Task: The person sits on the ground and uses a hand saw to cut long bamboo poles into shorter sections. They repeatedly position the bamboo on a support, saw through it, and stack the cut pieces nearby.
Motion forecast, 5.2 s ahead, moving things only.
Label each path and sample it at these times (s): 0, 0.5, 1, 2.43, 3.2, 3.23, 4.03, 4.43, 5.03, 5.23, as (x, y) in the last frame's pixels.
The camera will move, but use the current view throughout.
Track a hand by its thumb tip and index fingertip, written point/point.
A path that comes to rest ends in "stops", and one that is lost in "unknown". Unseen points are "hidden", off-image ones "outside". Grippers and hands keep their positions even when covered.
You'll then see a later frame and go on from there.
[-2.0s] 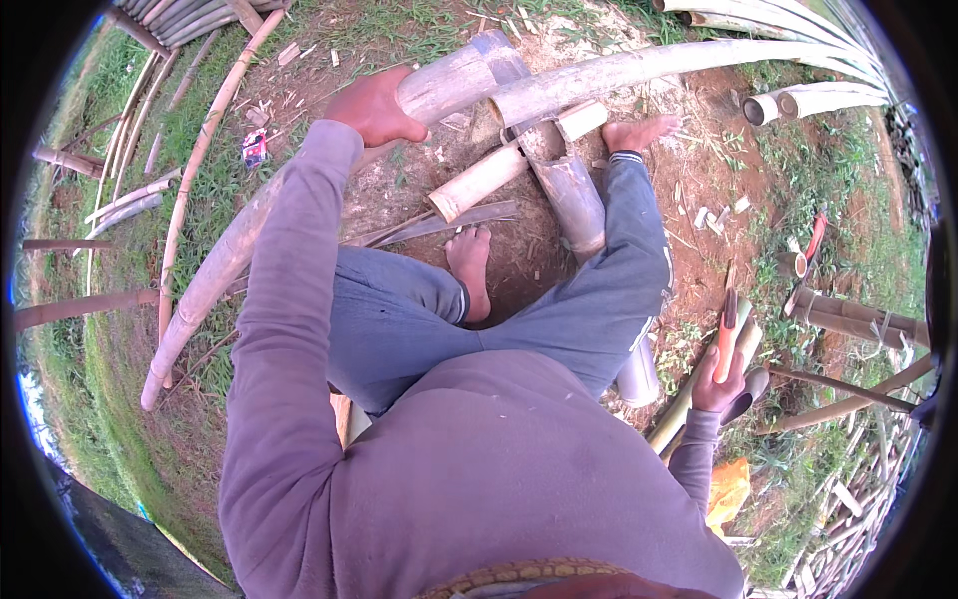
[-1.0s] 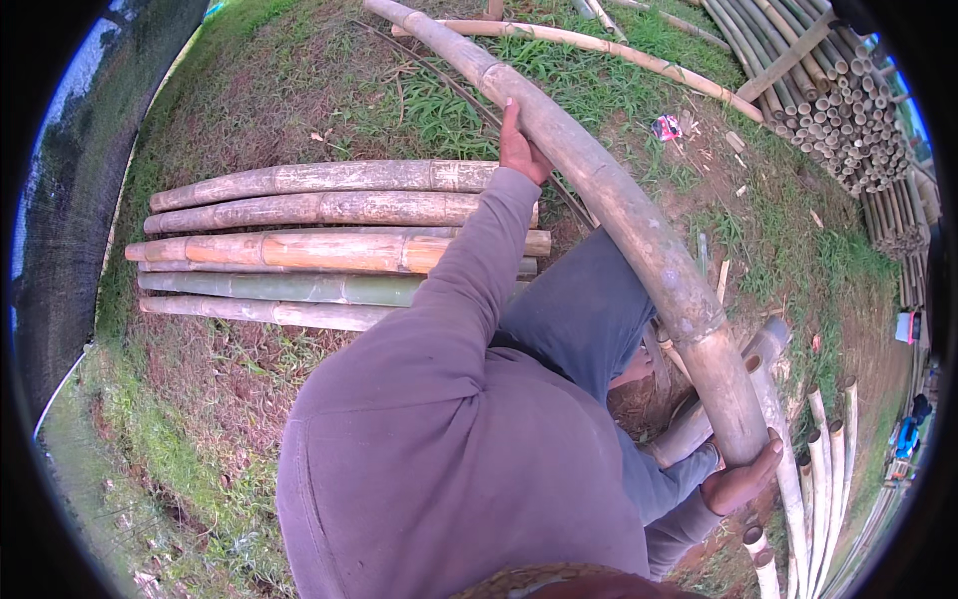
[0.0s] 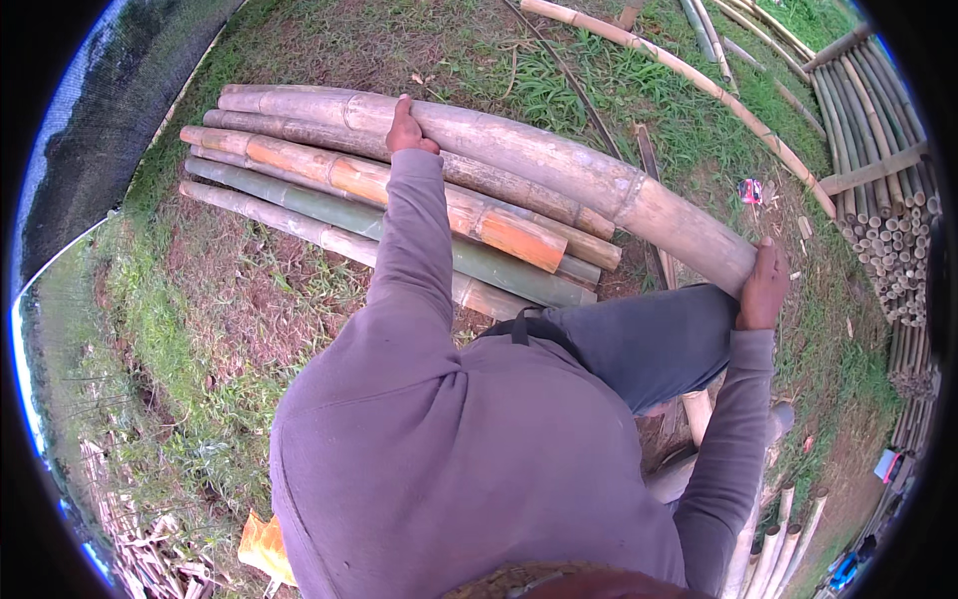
cut bamboo section: (494, 142) (490, 128) (519, 126) (419, 148) (473, 138) (482, 136) hidden hidden (765, 357) (765, 357)
long mottled bamboo pole: (742, 551) (742, 551) (742, 551) (742, 551) (742, 551) (742, 551) (757, 532) (759, 544) (746, 490) (751, 449)
left hand: (401, 92)/(412, 101) (525, 174)/(504, 131) (514, 167)/(521, 128) (369, 117)/(388, 115) (503, 182)/(511, 135) (503, 180)/(506, 132) (732, 442)/(770, 432) (740, 419)/(772, 412) (605, 92)/(632, 70) (645, 149)/(629, 141)
right hand: (769, 238)/(753, 249) (705, 267)/(729, 252) (668, 475)/(676, 476) (618, 272)/(638, 216) (726, 416)/(746, 417) (715, 444)/(730, 448) (646, 475)/(648, 480) (647, 479)/(647, 482) (750, 431)/(739, 411) (747, 340)/(730, 318)

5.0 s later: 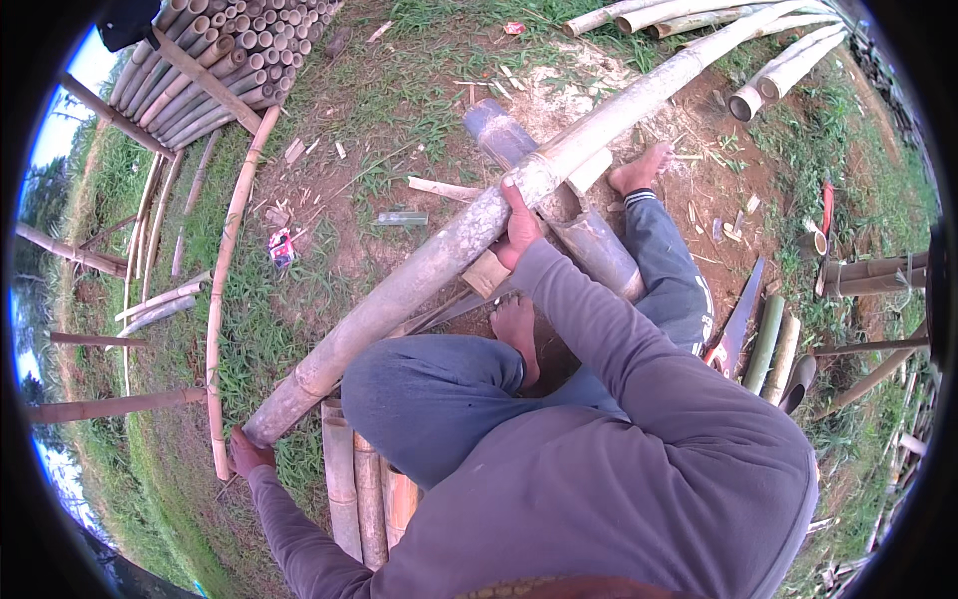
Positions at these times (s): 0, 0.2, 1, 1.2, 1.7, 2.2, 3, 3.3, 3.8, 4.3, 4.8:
long mottled bamboo pole: (576, 147) (518, 180) (438, 194) (438, 194) (438, 194) (438, 194) (438, 194) (438, 194) (438, 194) (438, 194) (467, 162)
thin bamboo measuring strip: (319, 406) (319, 406) (319, 406) (319, 406) (352, 383) (362, 386) (320, 400) (313, 375) (313, 333) (328, 328) (349, 278)
left hand: (264, 444)/(236, 430) (288, 416)/(291, 415) (275, 372)/(277, 380) (377, 367)/(361, 358) (395, 358)/(382, 350) (388, 363)/(380, 367) (319, 415)/(302, 409) (353, 351)/(339, 348) (411, 290)/(386, 278) (438, 275)/(412, 260) (417, 239)/(401, 221)
right hand: (500, 185)/(488, 198) (391, 274)/(387, 280) (544, 306)/(535, 284) (532, 298)/(530, 270) (524, 296)/(526, 269) (509, 282)/(482, 253) (440, 309)/(422, 273) (485, 246)/(465, 220) (546, 198)/(537, 173) (574, 182)/(571, 161) (544, 145)/(542, 122)

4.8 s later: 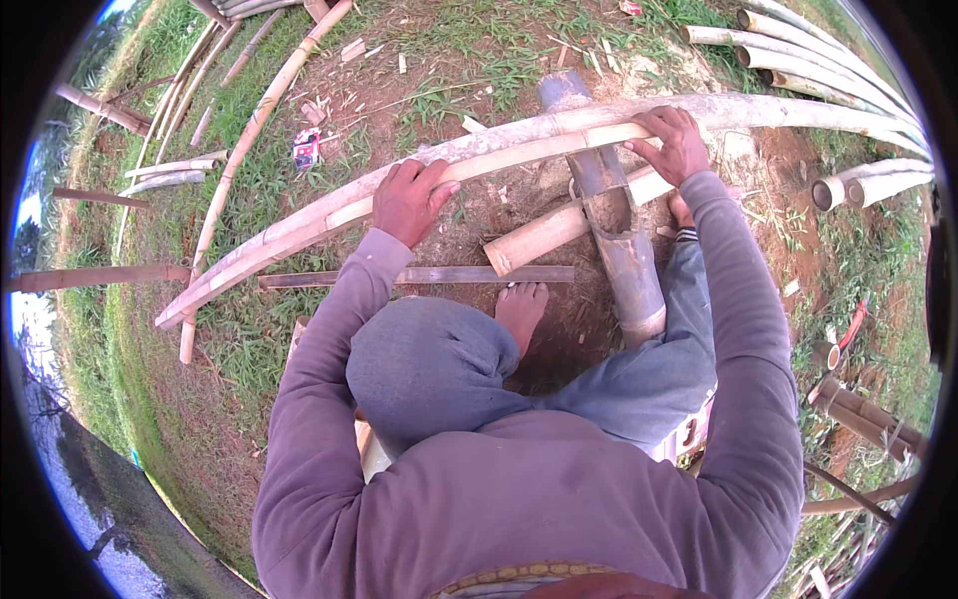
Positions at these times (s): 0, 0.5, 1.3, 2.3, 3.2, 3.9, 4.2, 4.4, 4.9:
long mottled bamboo pole: (539, 127) (523, 131) (494, 150) (494, 150) (574, 124) (595, 122) stops
orange-handled hand saw: (757, 362) (757, 362) (757, 362) (757, 362) (757, 362) (738, 388) (798, 269) (763, 195) (734, 181)
thin bamboo measuring strip: (367, 205) (368, 206) (368, 224) (386, 229) (399, 178) (406, 156) (402, 156) (399, 155) (390, 162)
left hand: (454, 191)/(443, 165) (475, 179)/(467, 153) (487, 229)/(475, 204) (472, 224)/(461, 201) (442, 180)/(448, 155) (431, 174)/(439, 154) (432, 175)/(439, 156) (429, 176)/(435, 156) (423, 180)/(431, 156)
right hand: (627, 143)/(634, 118) (740, 286)/(749, 283) (608, 198)/(606, 181) (586, 195)/(588, 169) (612, 168)/(626, 139) (697, 403)/(698, 410) (770, 310)/(767, 302) (746, 255)/(749, 245) (732, 238)/(732, 221)

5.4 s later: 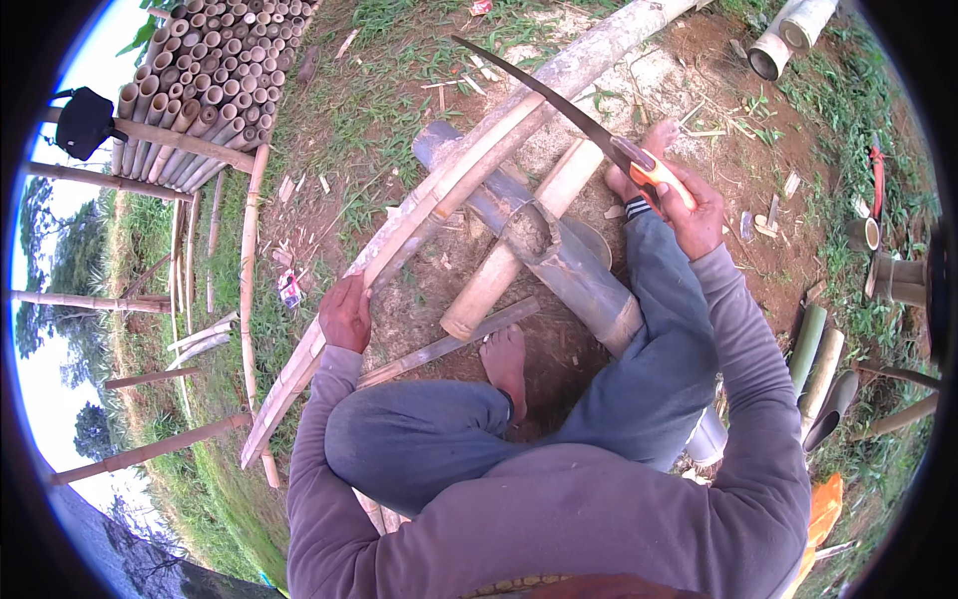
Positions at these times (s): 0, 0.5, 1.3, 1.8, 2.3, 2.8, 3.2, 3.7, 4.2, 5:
long mottled bamboo pole: (479, 154) (469, 158) (499, 134) (455, 196) (428, 223) (435, 221) (432, 223) (433, 222) (430, 226) (435, 217)
orange-handled hand saw: (599, 135) (616, 169) (646, 250) (441, 341) (374, 376) (362, 366) (350, 362) (397, 357) (391, 351) (305, 348)
thin bamboo measuring strip: (362, 273) (362, 276) (492, 359) stops
left hand: (365, 294)/(360, 274) (372, 299)/(366, 279) (402, 274)/(380, 224) (358, 341)/(338, 303) (379, 316)/(350, 263) (419, 279)/(391, 248) (417, 280)/(390, 249) (414, 284)/(390, 256) (412, 282)/(389, 257) (415, 279)/(392, 248)
right hand: (655, 182)/(652, 161) (695, 234)/(691, 211) (702, 311)/(720, 283) (613, 323)/(625, 291) (549, 323)/(566, 294) (545, 336)/(558, 309) (538, 324)/(548, 288) (561, 363)/(570, 327) (556, 363)/(567, 324) (508, 275)/(516, 244)

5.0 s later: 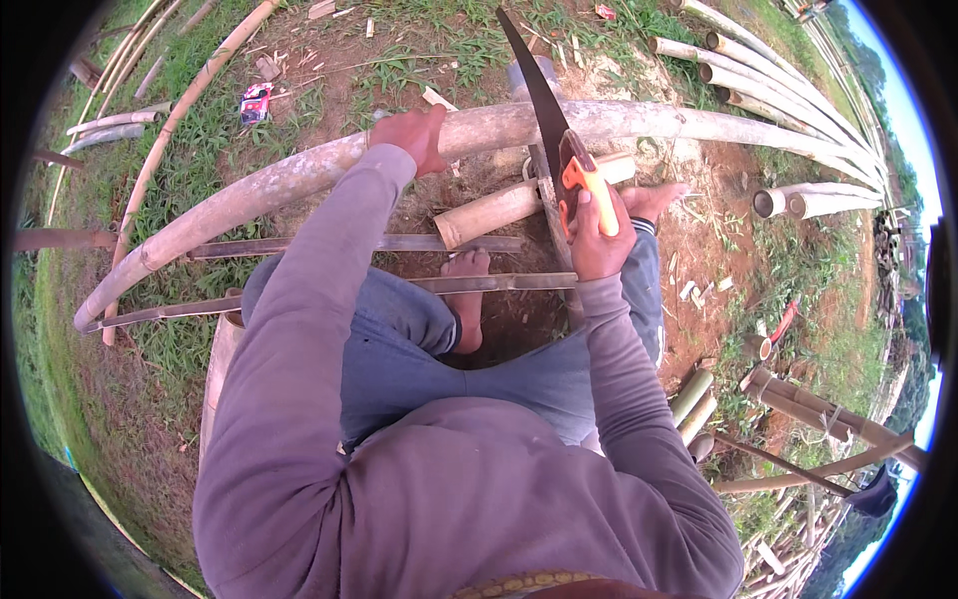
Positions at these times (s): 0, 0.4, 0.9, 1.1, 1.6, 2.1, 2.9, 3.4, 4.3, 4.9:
long mottled bamboo pole: (501, 126) (488, 128) (489, 129) (494, 125) (495, 123) (496, 124) (485, 126) (485, 127) (484, 131) (480, 122)
orange-handled hand saw: (557, 132) (566, 215) (568, 227) (549, 116) (547, 118) (550, 124) (566, 236) (566, 232) (555, 183) (545, 136)
left hand: (436, 165)/(432, 123) (432, 165)/(424, 127) (430, 166)/(425, 124) (436, 159)/(428, 121) (436, 157)/(430, 119) (432, 164)/(430, 121) (425, 165)/(424, 122) (428, 163)/(421, 123) (427, 167)/(421, 126) (452, 174)/(461, 127)
right hand: (581, 210)/(591, 192) (584, 289)/(597, 264) (587, 299)/(596, 274) (569, 190)/(579, 174) (572, 186)/(580, 171) (576, 198)/(583, 182) (584, 311)/(596, 285) (584, 307)/(592, 282) (570, 243)/(578, 224) (565, 193)/(572, 177)

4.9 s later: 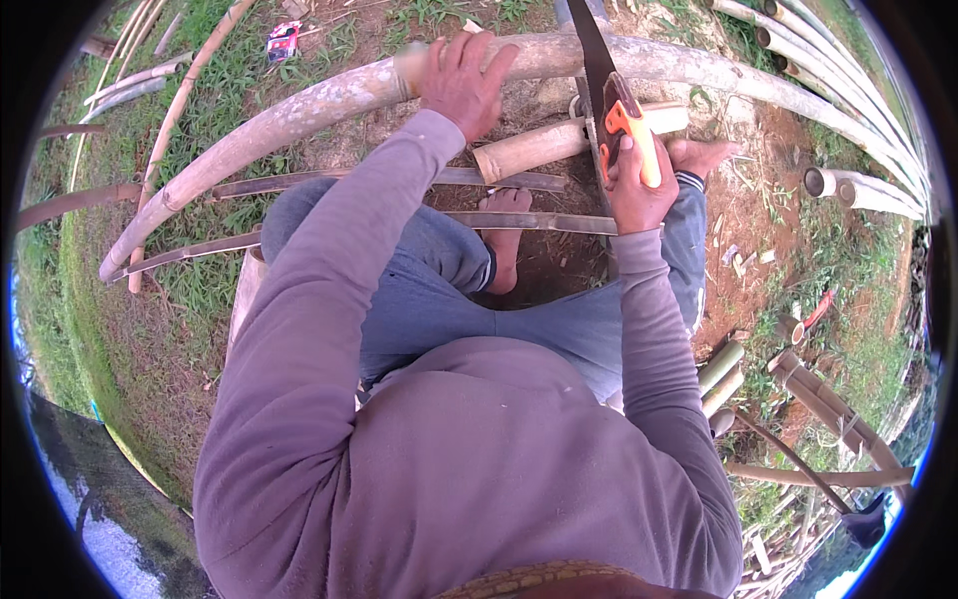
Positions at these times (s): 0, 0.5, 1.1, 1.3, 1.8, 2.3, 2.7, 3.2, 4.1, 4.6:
long mottled bamboo pole: (531, 55) (495, 55) (495, 55) (495, 55) (531, 56) (540, 49) (533, 49) (531, 50) (543, 60) (542, 59)
orange-handled hand saw: (603, 75) (605, 69) (604, 75) (600, 72) (600, 53) (606, 73) (617, 164) (622, 183) (613, 78) (616, 79)
thin bamboo measuring strip: (454, 219) (273, 240) (380, 190) (357, 175) (418, 155) stops
left hand: (498, 105)/(511, 57) (550, 229)/(522, 210) (505, 172)/(469, 160) (477, 148)/(452, 121) (469, 92)/(465, 41) (473, 83)/(465, 42) (465, 84)/(463, 38) (465, 82)/(464, 37) (478, 95)/(474, 48) (474, 97)/(468, 53)
right hand: (621, 136)/(629, 122) (635, 130)/(633, 123) (621, 129)/(628, 117) (616, 135)/(628, 124) (622, 114)/(636, 112) (629, 155)/(632, 159) (627, 249)/(634, 247) (625, 265)/(633, 261) (638, 150)/(647, 141) (632, 154)/(646, 136)

